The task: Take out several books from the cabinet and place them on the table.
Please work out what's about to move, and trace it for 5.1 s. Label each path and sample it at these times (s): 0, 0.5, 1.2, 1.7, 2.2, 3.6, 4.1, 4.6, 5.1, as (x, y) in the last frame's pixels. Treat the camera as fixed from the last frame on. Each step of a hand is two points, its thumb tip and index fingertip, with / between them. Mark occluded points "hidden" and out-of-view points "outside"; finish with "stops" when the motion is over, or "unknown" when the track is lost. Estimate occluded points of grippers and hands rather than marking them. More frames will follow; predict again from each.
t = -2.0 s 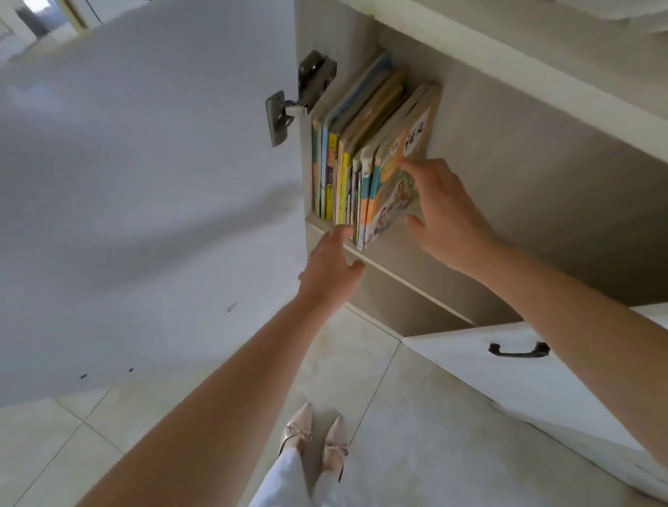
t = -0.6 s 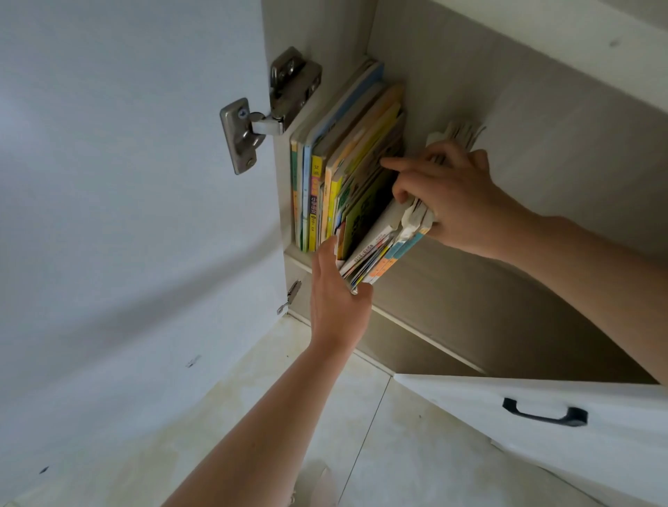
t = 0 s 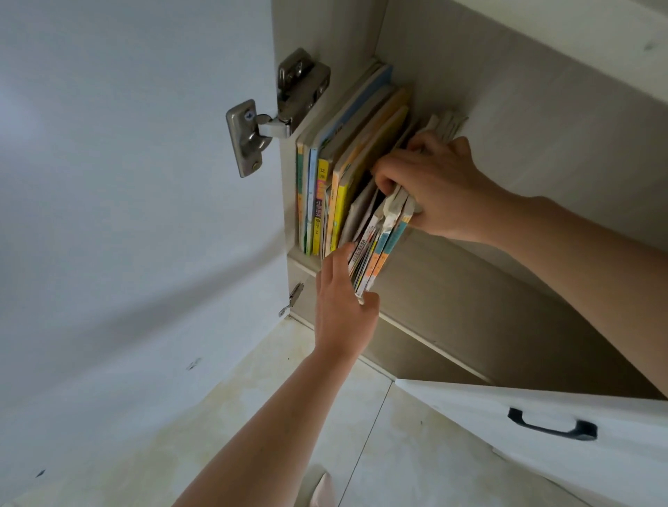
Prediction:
stack of books with orange Chinese textbook cover: (392, 214) (407, 224) (403, 292) (406, 292) (392, 289) hidden hidden hidden hidden
left hand: (367, 289)/(353, 240) (387, 274)/(358, 228) (364, 335)/(361, 285) (346, 339)/(347, 295) (341, 330)/(336, 295) unknown
right hand: (401, 224)/(387, 190) (411, 230)/(387, 201) (404, 320)/(386, 283) (448, 309)/(459, 227) (412, 315)/(416, 270) unknown

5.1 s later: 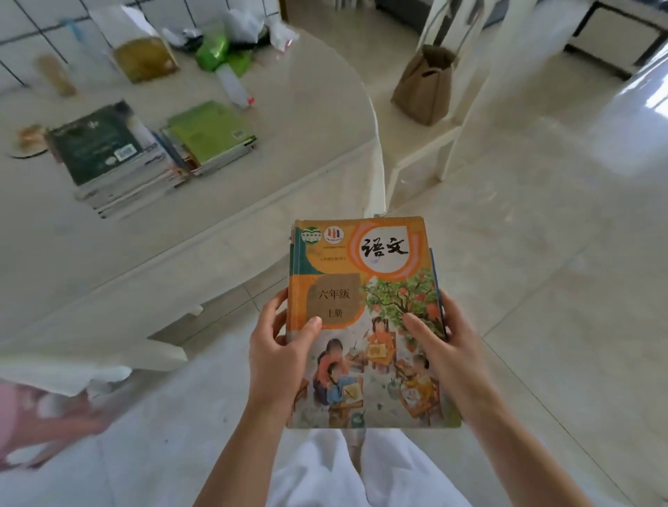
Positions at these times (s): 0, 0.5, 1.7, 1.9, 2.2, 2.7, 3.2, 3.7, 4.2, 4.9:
stack of books with orange Chinese textbook cover: (368, 322) (309, 197) (205, 129) (210, 132) (225, 146) (229, 154) (215, 126) (205, 106) (199, 120) (200, 121)
left hand: (317, 315)/(302, 289) (270, 205)/(247, 186) (183, 154)/(152, 126) (186, 151)/(171, 150) (197, 163)/(176, 157) (203, 179)/(186, 174) (197, 149)/(175, 139) (178, 122)/(183, 124) (174, 140)/(178, 137) (172, 134)/(174, 138)
right hand: (406, 316)/(421, 286) (334, 182)/(337, 166) (237, 134)/(225, 104) (235, 130)/(229, 108) (254, 152)/(245, 134) (256, 153)/(256, 142) (244, 125)/(236, 106) (224, 96)/(223, 101) (218, 112)/(221, 117) (219, 111)/(222, 117)

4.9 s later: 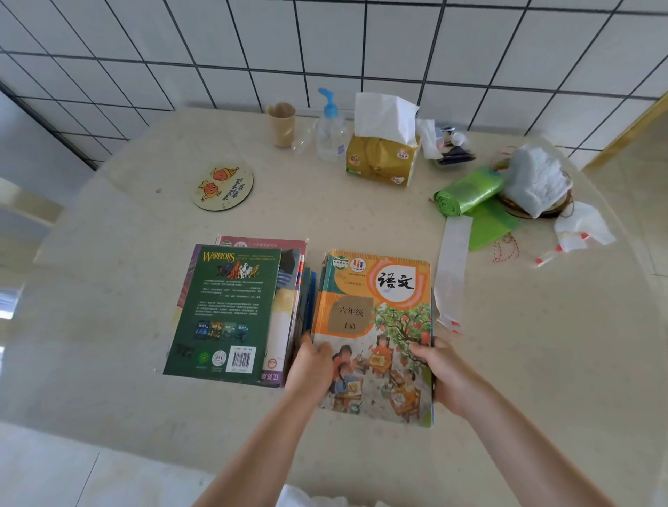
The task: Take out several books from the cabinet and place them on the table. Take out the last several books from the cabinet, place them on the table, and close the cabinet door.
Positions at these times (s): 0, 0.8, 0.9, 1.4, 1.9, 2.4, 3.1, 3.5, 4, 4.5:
left hand: (323, 345)/(325, 337) (337, 354)/(315, 346) (343, 357)/(313, 352) (356, 397)/(363, 374) (382, 482)/(402, 469) outside unknown
right hand: (406, 345)/(405, 341) (415, 356)/(415, 342) (415, 361)/(422, 342) (436, 418)/(438, 387) outside outside unknown

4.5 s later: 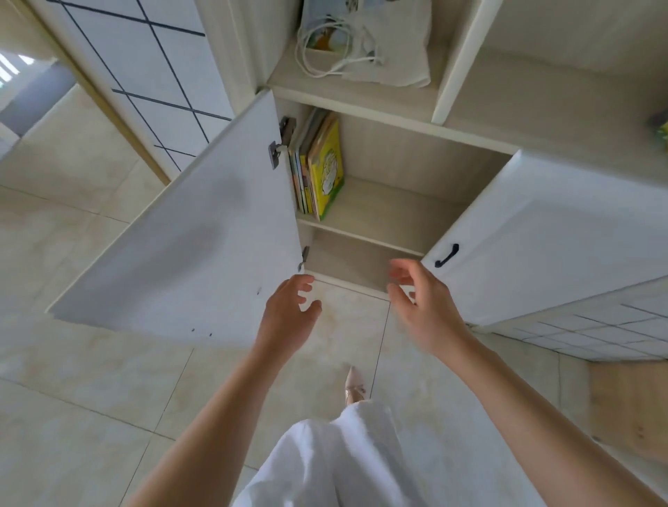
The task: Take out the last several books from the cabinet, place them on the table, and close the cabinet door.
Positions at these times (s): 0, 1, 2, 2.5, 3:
stack of books with yellow workbook cover: (318, 165) (315, 155) (315, 156) (316, 153) (326, 154)
left hand: (317, 300)/(314, 280) (321, 195)/(304, 173) (321, 199)/(307, 174) (326, 190)/(292, 171) (331, 191)/(303, 167)
right hand: (390, 284)/(389, 264) (314, 140)/(331, 143) (310, 149)/(313, 148) (295, 126)/(327, 127) (300, 142)/(324, 135)

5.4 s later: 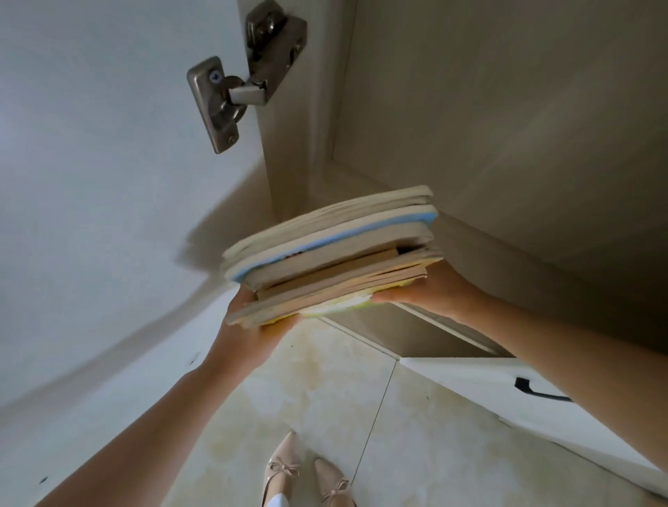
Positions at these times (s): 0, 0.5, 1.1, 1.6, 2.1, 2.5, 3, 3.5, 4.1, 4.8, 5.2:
stack of books with yellow workbook cover: (332, 259) (362, 452) hidden hidden hidden hidden hidden hidden hidden hidden hidden
left hand: (303, 312)/(289, 275) outside/(288, 419) unknown
right hand: (370, 303)/(375, 262) (459, 473)/(429, 371) unknown

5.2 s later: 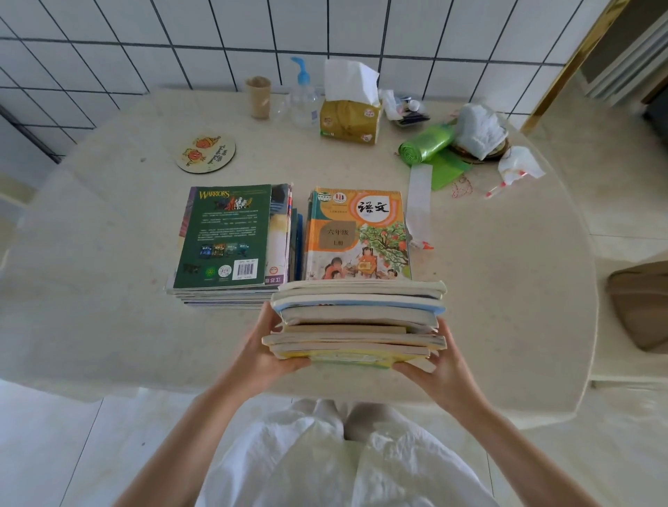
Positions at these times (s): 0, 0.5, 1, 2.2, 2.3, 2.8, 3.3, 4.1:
stack of books with yellow workbook cover: (356, 324) (364, 319) (368, 264) (363, 220) (361, 220) (361, 222) (358, 223) (350, 234)
left hand: (307, 361)/(300, 300) (322, 366)/(312, 317) (334, 291)/(325, 270) (332, 213)/(327, 225) (330, 213)/(324, 224) (337, 229)/(321, 226) (341, 241)/(320, 226) (422, 337)/(442, 316)
right hand: (393, 366)/(416, 312) (394, 354)/(404, 319) (420, 281)/(415, 260) (398, 223)/(394, 235) (398, 224)/(392, 235) (381, 245)/(395, 236) (380, 243)/(397, 232) (458, 407)/(488, 389)

